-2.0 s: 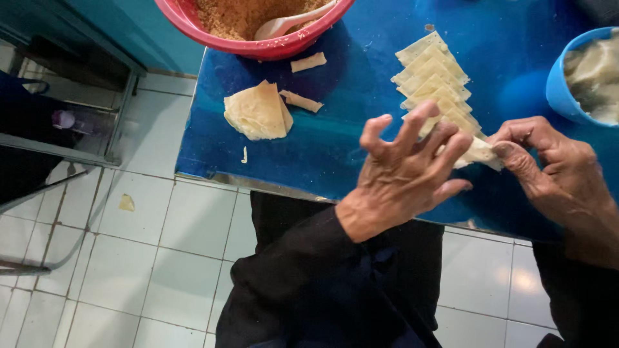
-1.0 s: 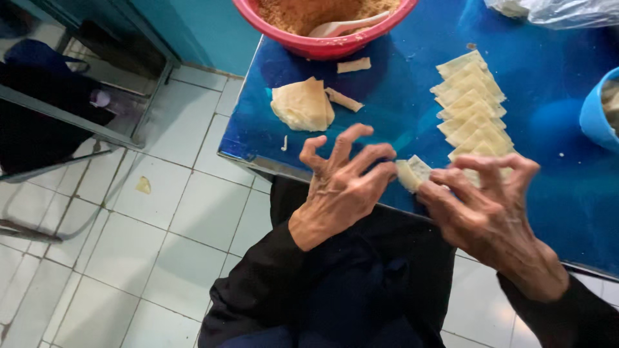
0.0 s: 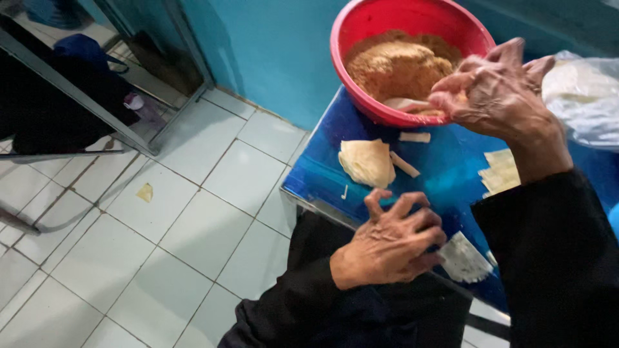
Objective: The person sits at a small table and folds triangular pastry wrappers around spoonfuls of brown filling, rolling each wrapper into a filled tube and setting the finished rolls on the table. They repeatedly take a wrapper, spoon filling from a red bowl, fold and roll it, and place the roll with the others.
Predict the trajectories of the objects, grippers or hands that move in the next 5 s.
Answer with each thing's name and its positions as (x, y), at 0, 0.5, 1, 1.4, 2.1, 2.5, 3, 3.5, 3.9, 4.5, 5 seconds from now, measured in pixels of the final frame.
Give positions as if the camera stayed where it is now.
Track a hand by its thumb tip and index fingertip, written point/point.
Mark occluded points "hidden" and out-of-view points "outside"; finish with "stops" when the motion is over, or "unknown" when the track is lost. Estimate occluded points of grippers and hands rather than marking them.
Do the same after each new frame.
pale triangular pastry wrapper: (464, 259) (420, 210) (407, 212) (419, 234) (468, 253) (482, 235) (476, 216) (472, 205) (461, 206) (463, 195) (464, 199)
small white plastic spoon: (416, 104) (403, 74) (388, 77) (440, 101) (507, 239) (509, 236) (484, 216) (478, 212) (484, 214) (418, 76) (411, 91)
left hand: (437, 264)/(438, 243) (401, 232)/(399, 211) (389, 229)/(386, 212) (400, 237)/(399, 231) (454, 233)/(465, 228) (473, 213)/(481, 217) (479, 197)/(487, 196) (452, 212)/(452, 195) (440, 212)/(440, 198) (434, 197)/(432, 190) (440, 200)/(437, 191)
right hand: (433, 103)/(439, 96) (394, 77)/(406, 70) (384, 69)/(381, 65) (448, 106)/(442, 101) (549, 258)/(534, 249) (558, 252)/(543, 244) (524, 227)/(519, 213) (518, 224)/(513, 211) (514, 221)/(512, 210) (472, 89)/(464, 84) (489, 214)/(492, 203)

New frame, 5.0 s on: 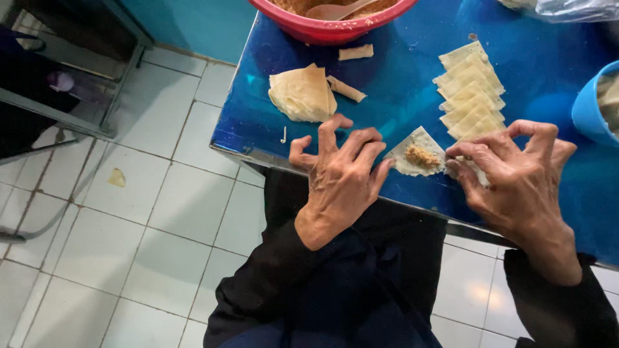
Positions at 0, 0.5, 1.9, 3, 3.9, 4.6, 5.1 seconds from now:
pale triangular pastry wrapper: (418, 155) (429, 154) (427, 153) (427, 148) (423, 141) (422, 136) (425, 136)
left hand: (385, 164)/(379, 153) (405, 156)/(405, 159) (409, 150)/(415, 140) (424, 157)/(424, 152) (414, 139)/(427, 126) (412, 139)/(416, 131) (415, 131)/(418, 126)
right hand: (452, 167)/(455, 153) (462, 161)/(467, 155) (458, 163)/(462, 151) (437, 167)/(448, 145) (435, 152)/(434, 139) (429, 144)/(435, 135) (435, 137)/(436, 126)

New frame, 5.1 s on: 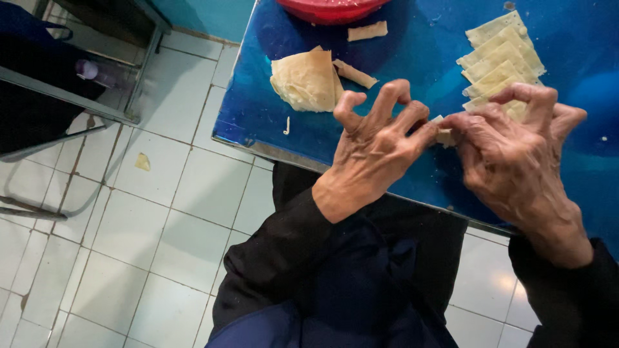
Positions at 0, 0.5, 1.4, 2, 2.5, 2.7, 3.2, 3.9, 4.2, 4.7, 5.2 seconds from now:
pale triangular pastry wrapper: (443, 132) (439, 123) (420, 90) (341, 39) stops
pale triangular pastry wrapper: (494, 161) (494, 161) (494, 161) (494, 161) (470, 151) (491, 137) (466, 77) (414, 130) (412, 118) stops
left hand: (425, 132)/(429, 127) (421, 124)/(426, 116) (289, 67)/(281, 26) (249, 74)/(234, 32) (406, 157)/(436, 124) (436, 155)/(481, 111) (417, 136)/(432, 56) (338, 128)/(339, 124) (319, 110)/(321, 95) (307, 100)/(311, 77) (301, 104)/(304, 85)
right hand: (452, 138)/(453, 124) (449, 138)/(449, 123) (405, 98)/(411, 80) (418, 161)/(420, 148) (467, 160)/(475, 154) (510, 126)/(517, 123) (498, 78)/(502, 68) (418, 42)/(422, 27) outside outside outside

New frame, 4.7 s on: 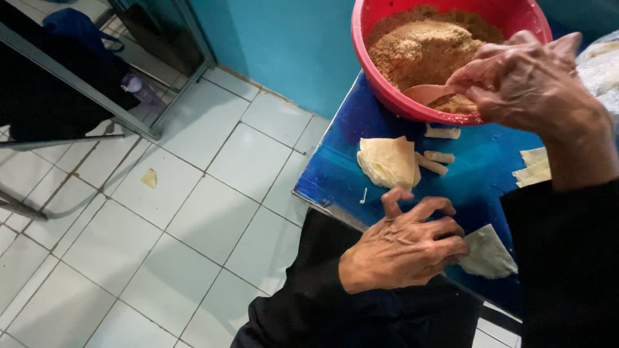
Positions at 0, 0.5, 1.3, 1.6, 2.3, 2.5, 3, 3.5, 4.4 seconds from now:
pale triangular pastry wrapper: (486, 254) (487, 270) (516, 321) (522, 324) (518, 321) (518, 323) (531, 325) (524, 318) (543, 319)
small white plastic spoon: (440, 92) (489, 88) (538, 313) (547, 318) (547, 324) (567, 316) (486, 150) (517, 172) (517, 172)
left hand: (445, 266)/(460, 252) (449, 277)/(464, 267) (479, 324)/(481, 308) (483, 325)/(486, 309) (479, 325)/(486, 306) (479, 324)/(489, 304) (487, 328)/(491, 308) (498, 322)/(495, 318) (538, 333)/(550, 326)
right hand: (462, 93)/(465, 86) (531, 82)/(517, 83) (573, 335)/(573, 324) outside/(591, 335) outside outside/(617, 347) (549, 192)/(563, 176) (554, 342)/(565, 331) (547, 339)/(562, 330)

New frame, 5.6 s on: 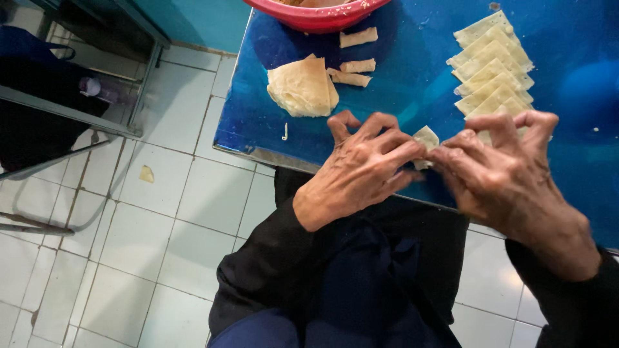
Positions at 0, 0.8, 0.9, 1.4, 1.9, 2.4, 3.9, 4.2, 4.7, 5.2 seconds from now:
pale triangular pastry wrapper: (425, 148) (429, 144) (429, 142) (433, 134) (431, 134) (434, 130) (319, 24) stops
pale triangular pastry wrapper: (493, 129) (493, 129) (493, 129) (493, 129) (493, 129) (493, 129) (493, 129) (493, 129) (517, 104) (556, 49)
left hand: (414, 175)/(419, 153) (409, 150)/(415, 141) (409, 148)/(416, 133) (420, 153)/(417, 146) (424, 149)/(420, 136) (413, 141)/(427, 129) (307, 91)/(289, 41) (362, 114)/(361, 66) (465, 120)/(537, 73) (491, 118)/(532, 24)
right hand: (440, 169)/(436, 153) (436, 152)/(435, 137) (437, 151)/(436, 139) (434, 161)/(436, 143) (439, 149)/(440, 135) (440, 139)/(443, 129) (476, 129)/(485, 109) (489, 153)/(500, 137) (543, 121)/(547, 115) (600, 48)/(612, 42)

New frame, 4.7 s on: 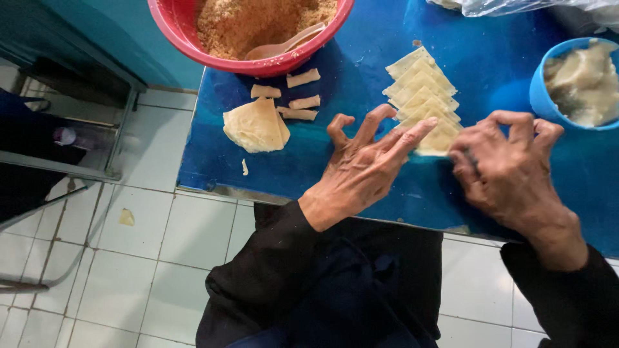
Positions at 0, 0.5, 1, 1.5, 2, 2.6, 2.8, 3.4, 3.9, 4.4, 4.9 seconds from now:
pale triangular pastry wrapper: (436, 138) (449, 97) (360, 172) (310, 126) (294, 113) (297, 130) (308, 149) (350, 174) (358, 174) stops
small white plastic spoon: (284, 45) (284, 45) (284, 45) (267, 3) outside outside outside (414, 160) (420, 168) (420, 171) (424, 172)
left hand: (392, 157)/(432, 119) (406, 157)/(407, 90) (331, 189)/(339, 185) (301, 155)/(300, 145) (292, 145)/(292, 127) (297, 151)/(295, 143) (303, 168)/(300, 156) (332, 191)/(321, 173) (338, 192)/(328, 174) (339, 193)/(331, 176) (340, 194)/(333, 178)
right hand: (456, 152)/(458, 147) (475, 97)/(482, 92) (387, 195)/(389, 185) outside outside outside outside (432, 160)/(432, 156) (441, 176)/(435, 157) (448, 185)/(444, 171) (452, 187)/(447, 176)

